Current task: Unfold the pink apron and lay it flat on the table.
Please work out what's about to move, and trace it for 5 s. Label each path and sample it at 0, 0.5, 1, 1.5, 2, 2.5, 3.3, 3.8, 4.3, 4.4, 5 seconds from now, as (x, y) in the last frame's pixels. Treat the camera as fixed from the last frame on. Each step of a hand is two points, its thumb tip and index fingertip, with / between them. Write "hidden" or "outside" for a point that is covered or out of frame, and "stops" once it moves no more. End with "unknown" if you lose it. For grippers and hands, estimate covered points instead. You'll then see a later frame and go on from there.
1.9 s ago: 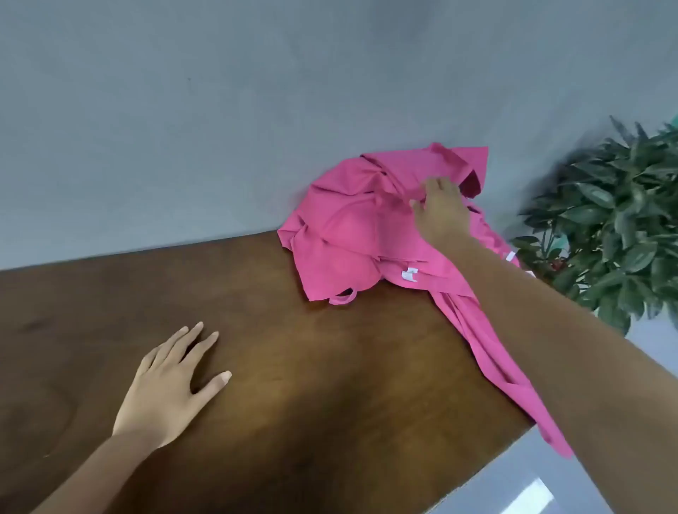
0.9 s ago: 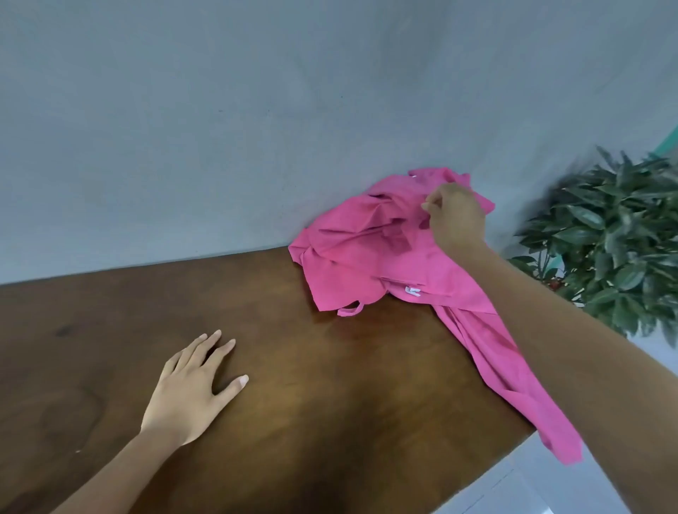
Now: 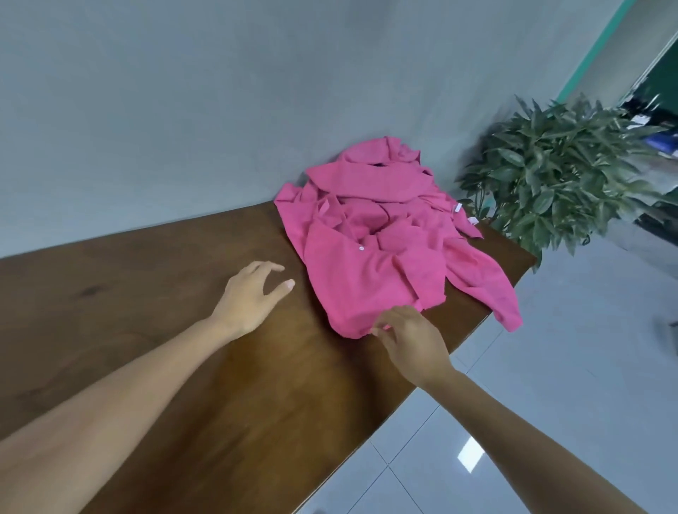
pink apron: (371, 270) (377, 269) (387, 267) (384, 264) (316, 277) (252, 313) (229, 454) outside outside outside hidden
left hand: (289, 281)/(282, 272) (358, 250)/(357, 234) (360, 239)/(350, 238) (334, 214)/(323, 216) (170, 268)/(162, 277) outside outside unknown
right hand: (377, 331)/(378, 334) (401, 281)/(413, 266) (434, 268)/(425, 267) (429, 265)/(421, 255) (369, 255)/(364, 258) (256, 364)/(283, 359) outside outside outside outside unknown

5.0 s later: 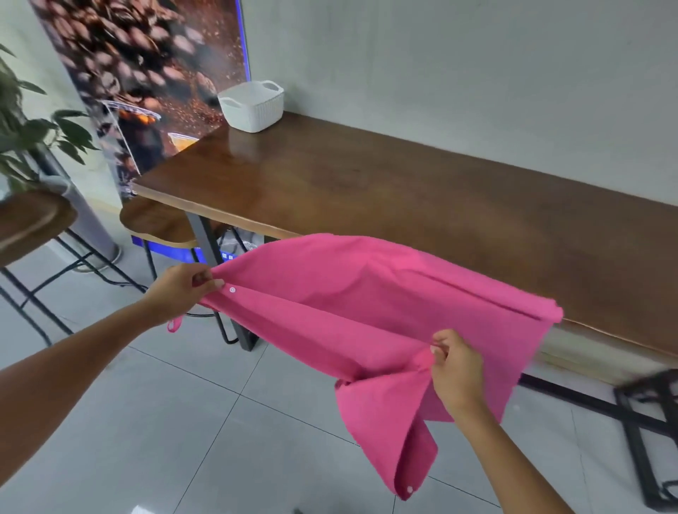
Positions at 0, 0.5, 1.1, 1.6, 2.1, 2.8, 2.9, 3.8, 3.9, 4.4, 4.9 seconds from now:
pink apron: (381, 323) (334, 357) (347, 348) (393, 337) (410, 291) (419, 267) (414, 267) (416, 218) stops
left hand: (223, 285)/(211, 294) (233, 256)/(220, 269) (259, 248)/(230, 262) (306, 225)/(283, 234) (338, 215)/(322, 217) (357, 185)/(342, 186) (360, 178)/(345, 179) (381, 135)/(366, 137) (382, 132)/(365, 134) (381, 130)/(353, 130) (379, 140)/(368, 129)
right hand: (441, 356)/(434, 343) (460, 334)/(457, 334) (478, 327)/(519, 363) (525, 299)/(550, 333) (536, 273)/(557, 293) (529, 227)/(548, 241) (525, 218)/(543, 230) (512, 169)/(523, 179) (512, 164)/(522, 175) (510, 163)/(529, 173) (501, 163)/(522, 161)

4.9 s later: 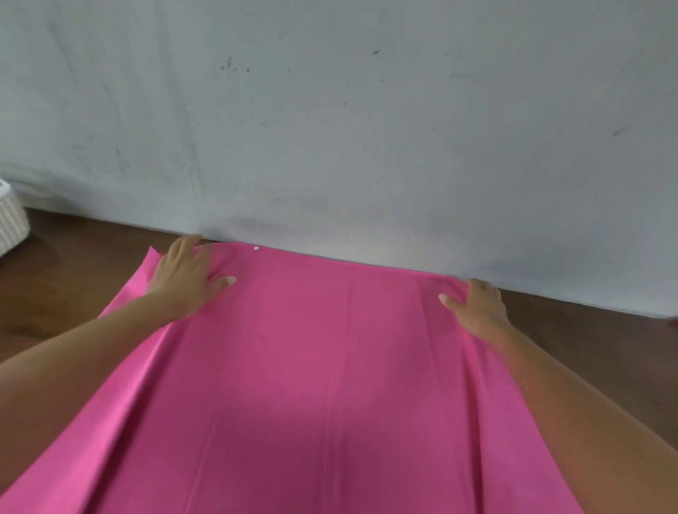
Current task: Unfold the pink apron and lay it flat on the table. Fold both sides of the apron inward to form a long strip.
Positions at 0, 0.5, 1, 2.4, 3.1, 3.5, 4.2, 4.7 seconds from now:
pink apron: (323, 408) (328, 495) outside outside (283, 442) (289, 423) (274, 431) (279, 439)
left hand: (233, 279)/(211, 253) (170, 465)/(145, 419) outside outside (112, 335)/(120, 305) (136, 299)/(129, 266) (116, 263)/(104, 233) (127, 263)/(120, 248)
right hand: (442, 296)/(468, 284) (390, 408)/(403, 371) outside outside (197, 411)/(234, 378) (214, 389)/(240, 360) stops

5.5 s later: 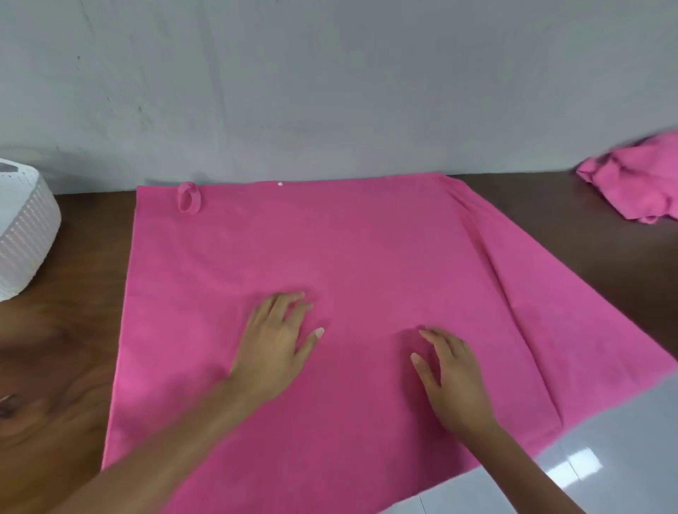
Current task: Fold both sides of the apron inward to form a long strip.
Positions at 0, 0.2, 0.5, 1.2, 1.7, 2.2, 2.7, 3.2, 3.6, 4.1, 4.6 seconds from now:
pink apron: (344, 334) (344, 334) (344, 334) (391, 323) (406, 307) (412, 302) (416, 305) (413, 317) (424, 318) (454, 301) (466, 287)
left hand: (319, 327)/(309, 308) (378, 351)/(365, 328) (494, 382)/(463, 354) (589, 370)/(545, 334) (578, 368)/(542, 336) (575, 367)/(541, 337) (589, 367)/(542, 321) (583, 371)/(548, 325) (606, 351)/(566, 321) (675, 294)/(661, 294) (650, 309)/(655, 309)
right hand: (418, 355)/(421, 335) (472, 377)/(472, 356) (580, 413)/(571, 386) (662, 374)/(674, 364) (669, 358)/outside outside outside (672, 301)/(668, 299) (677, 308)/(676, 299) outside outside

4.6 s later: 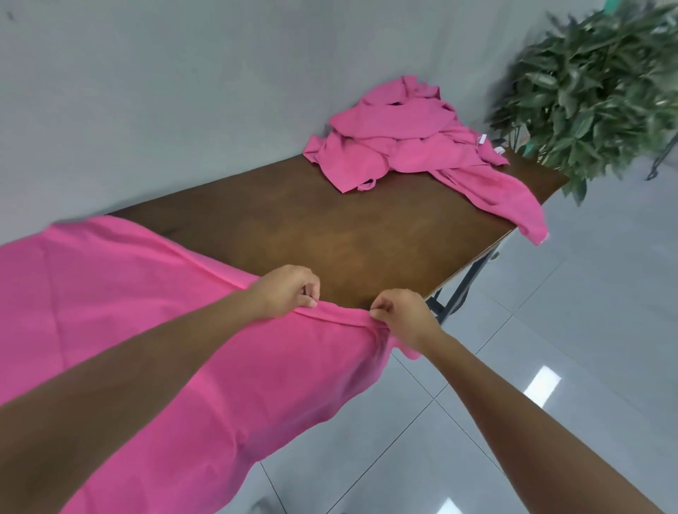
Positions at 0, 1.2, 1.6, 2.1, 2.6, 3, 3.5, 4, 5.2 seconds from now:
pink apron: (127, 350) (63, 316) (51, 308) (126, 283) (197, 269) (200, 286) (233, 277) (256, 286) (356, 335)
left hand: (311, 305)/(310, 304) (247, 335)/(258, 314) (242, 328)/(252, 308) (250, 332)/(255, 299) (257, 326)/(246, 297) (274, 335)/(245, 311) (276, 338)/(246, 309) (277, 333)/(245, 315) (341, 323)/(303, 306)
right hand: (376, 311)/(374, 315) (294, 300)/(296, 299) (308, 261)/(310, 266) (319, 189)/(325, 191) (299, 209)/(306, 209) (319, 280)/(319, 253) (350, 232)/(347, 214) (359, 229)/(366, 209) (421, 236)/(427, 244)

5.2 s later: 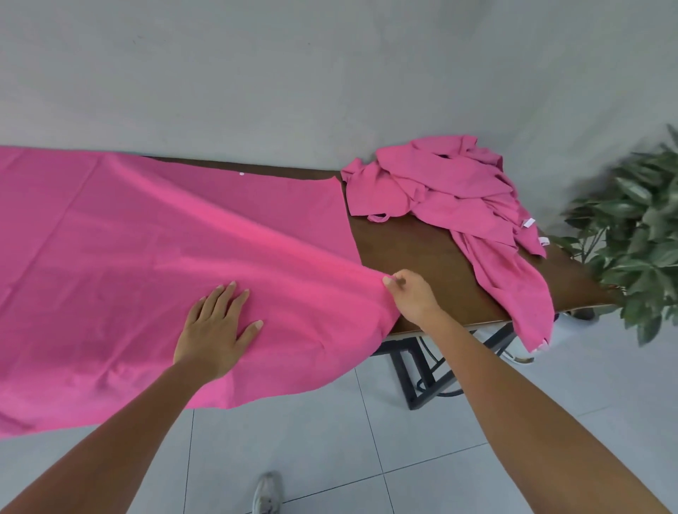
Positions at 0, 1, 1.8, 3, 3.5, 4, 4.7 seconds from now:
pink apron: (138, 286) (144, 257) (230, 175) (255, 184) (255, 184) (253, 205) (199, 219)
left hand: (257, 319)/(242, 291) (270, 310)/(262, 284) (273, 200)/(255, 180) (313, 201)/(308, 188) (354, 223)/(361, 220) (355, 224)/(353, 223) (333, 211)/(335, 211)
right hand: (384, 279)/(390, 290) (383, 270)/(384, 262) (319, 197)/(330, 187) (342, 186)/(350, 170) (395, 264)/(401, 263) (393, 319)/(401, 321) (376, 317)/(378, 312)

